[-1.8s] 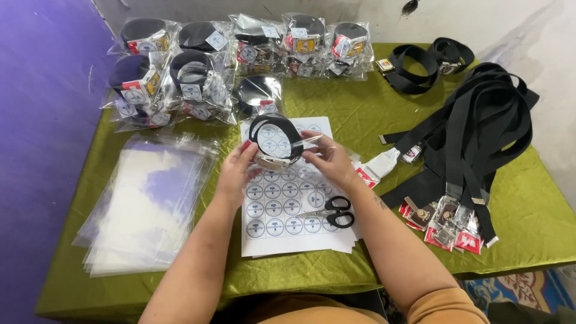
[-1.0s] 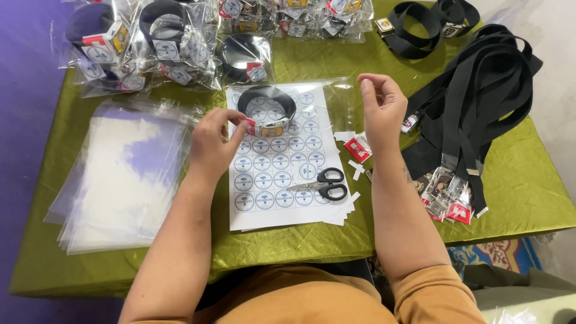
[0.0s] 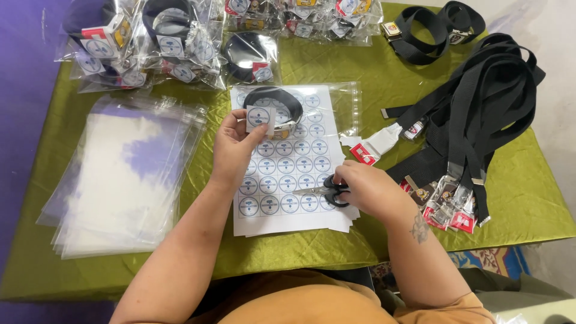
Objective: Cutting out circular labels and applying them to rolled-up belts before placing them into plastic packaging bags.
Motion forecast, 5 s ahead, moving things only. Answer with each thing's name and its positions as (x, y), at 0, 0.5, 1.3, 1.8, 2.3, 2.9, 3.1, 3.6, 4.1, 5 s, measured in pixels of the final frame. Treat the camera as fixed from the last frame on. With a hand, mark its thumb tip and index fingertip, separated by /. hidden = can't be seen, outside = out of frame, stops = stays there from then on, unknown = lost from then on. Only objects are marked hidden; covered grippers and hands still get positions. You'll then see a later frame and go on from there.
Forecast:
black-handled scissors: (325, 191) (321, 125) (307, 145) (301, 165) stops
cut-out label with round blue logo: (260, 120) (274, 120) (271, 127) (272, 129) (280, 137) stops
left hand: (269, 126)/(260, 115) (271, 125)/(265, 122) (280, 132)/(277, 129) (281, 130)/(278, 129) (289, 137)/(288, 134) (288, 142)/(287, 142) stops
right hand: (344, 199)/(340, 185) (305, 143)/(310, 132) (290, 157)/(295, 155) (293, 179)/(289, 172) (289, 175)/(287, 172) (291, 176)/(288, 172) (290, 176)/(288, 172) (290, 176)/(287, 171) (290, 177)/(290, 172) (286, 176)/(291, 175)

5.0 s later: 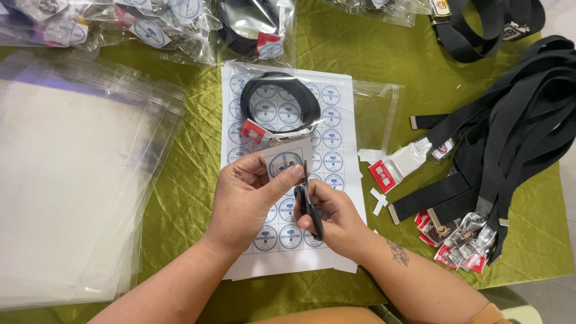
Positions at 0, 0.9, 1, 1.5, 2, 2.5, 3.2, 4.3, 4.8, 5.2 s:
black-handled scissors: (308, 198) (305, 199) (305, 198) (307, 199) (309, 198) (310, 195) (353, 168) (310, 197) (360, 179) (317, 198)
cut-out label with round blue logo: (287, 164) (284, 169) (284, 169) (287, 171) (289, 174) (289, 175) (305, 189) (279, 159) (303, 182) (273, 150)
left hand: (299, 171)/(296, 167) (292, 164)/(282, 167) (292, 164)/(282, 169) (294, 168)/(285, 173) (300, 172)/(291, 176) (301, 170)/(291, 176) (309, 190)/(303, 192) (279, 156)/(281, 149) (312, 190)/(310, 182) (285, 159)/(284, 150)
right hand: (290, 221)/(293, 208) (288, 221)/(294, 212) (287, 222)/(294, 213) (290, 219)/(294, 210) (294, 218)/(297, 209) (293, 214)/(297, 209) (320, 184)/(334, 170) (289, 219)/(295, 206) (322, 178)/(339, 172) (301, 224)/(299, 207)

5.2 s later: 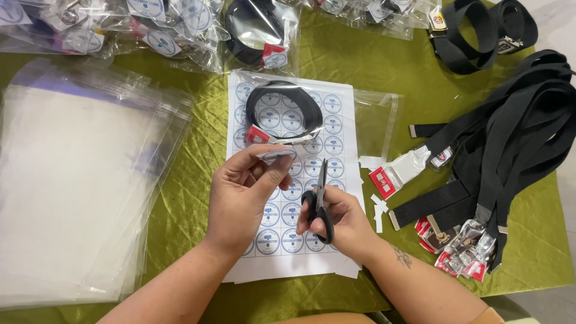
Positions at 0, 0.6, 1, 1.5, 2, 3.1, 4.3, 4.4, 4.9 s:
cut-out label with round blue logo: (278, 155) (290, 168) (290, 171) (291, 172) (291, 172) (288, 170) (291, 172) stops
left hand: (290, 164)/(289, 155) (293, 170)/(292, 173) (289, 175)/(288, 177) (289, 177)/(288, 178) (290, 176)/(290, 178) (288, 175)/(287, 176) (291, 178)/(288, 183) (292, 177)/(290, 182) (296, 175)/(294, 181)
right hand: (304, 226)/(302, 211) (308, 244)/(291, 215) (303, 243)/(289, 213) (302, 240)/(289, 212) (302, 239)/(289, 213) (295, 224)/(298, 218) (296, 219)/(298, 215) stops

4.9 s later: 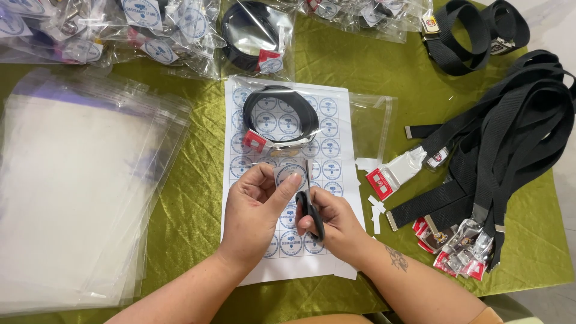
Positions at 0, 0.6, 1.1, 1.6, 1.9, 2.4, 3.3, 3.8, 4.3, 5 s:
rolled black belt with buckle and red tag: (281, 121) (281, 121) (281, 121) (281, 121) (281, 121) (281, 121) (275, 125) (279, 129) (284, 127) (287, 133)
clear plastic bag: (310, 121) (310, 121) (310, 121) (310, 121) (310, 121) (310, 121) (303, 122) (305, 126) (309, 126) (313, 141)
black-handled scissors: (309, 202) (304, 188) (301, 203) stops
cut-out label with round blue logo: (290, 176) (261, 155) (276, 169) (297, 183) (300, 185) (325, 193) (386, 120) (327, 146) (313, 131) (290, 148)
left hand: (292, 178)/(290, 183) (268, 153)/(264, 160) (283, 170)/(271, 153) (305, 188)/(305, 172) (305, 187)/(313, 177) (320, 197)/(326, 186) (235, 131)/(230, 111) (244, 135)/(241, 116) (283, 170)/(270, 123) (294, 172)/(276, 131)
right hand: (295, 220)/(297, 216) (294, 212)/(297, 202) (309, 208)/(311, 189) (375, 207)/(372, 206) (383, 219)/(385, 213) (329, 198)/(327, 181) (397, 119)/(397, 112) (336, 148)/(334, 141) (325, 136)/(319, 126) (307, 146)/(297, 134)

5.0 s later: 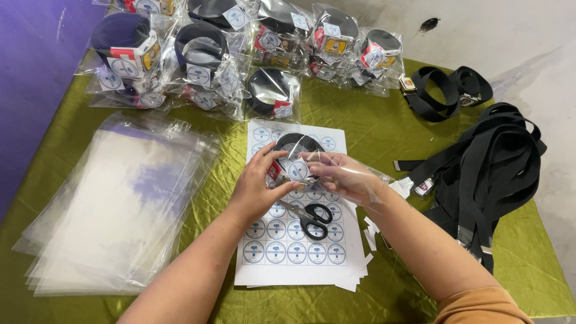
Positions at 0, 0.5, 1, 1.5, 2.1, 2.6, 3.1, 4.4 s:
clear plastic bag: (317, 169) (317, 171) (317, 173) (317, 174) (316, 175) (315, 175) (325, 163) (303, 147)
cut-out label with round blue logo: (298, 170) (295, 172) (290, 172) (283, 173) (280, 170) (276, 174) (284, 181) hidden
left hand: (301, 185)/(287, 155) (299, 185)/(289, 153) (297, 185)/(290, 153) (300, 186)/(290, 153) (302, 187)/(288, 152) (302, 185)/(285, 147) (284, 163)/(279, 160) (275, 154)/(274, 144)
right hand: (312, 168)/(304, 160) (310, 171)/(298, 168) (314, 174)/(300, 168) (314, 175)/(299, 162) (310, 178)/(295, 159) (309, 179)/(291, 157) (400, 163)/(398, 146) (343, 158)/(341, 157)

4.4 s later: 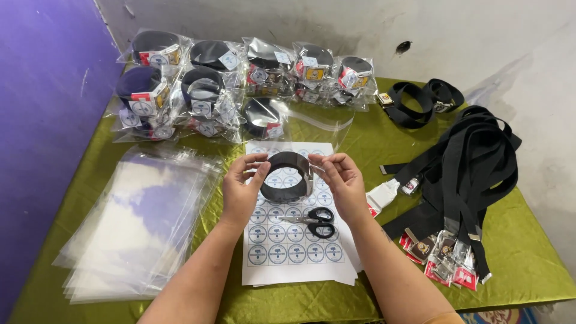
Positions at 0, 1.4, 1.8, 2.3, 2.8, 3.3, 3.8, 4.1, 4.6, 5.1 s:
rolled black belt with buckle and red tag: (285, 176) (283, 184) (283, 187) (285, 190) (293, 165) (290, 162) (286, 165) (286, 168) (283, 85) (270, 106)
clear plastic bag: (293, 158) (292, 162) (287, 167) (286, 184) (293, 160) (290, 158) (286, 164) (286, 166) (283, 85) (270, 106)
cut-out label with round blue logo: hidden hidden hidden hidden (305, 190) (296, 186) (285, 186) (282, 188) (275, 98) (260, 118)
left hand: (268, 163)/(267, 156) (258, 160)/(258, 167) (252, 167)/(251, 181) (258, 169)/(258, 181) (239, 151)/(268, 154) (270, 160)/(279, 157) (266, 159)/(278, 165) (266, 159)/(275, 166) (252, 156)/(263, 160) (249, 156)/(258, 159)
right hand: (326, 162)/(325, 162) (332, 161)/(328, 162) (330, 167)/(334, 147) (318, 177)/(318, 188) (313, 167)/(317, 181) (312, 167)/(312, 186) (315, 168)/(304, 176) (309, 174)/(304, 179) (300, 96)/(299, 106) (281, 108)/(292, 113)

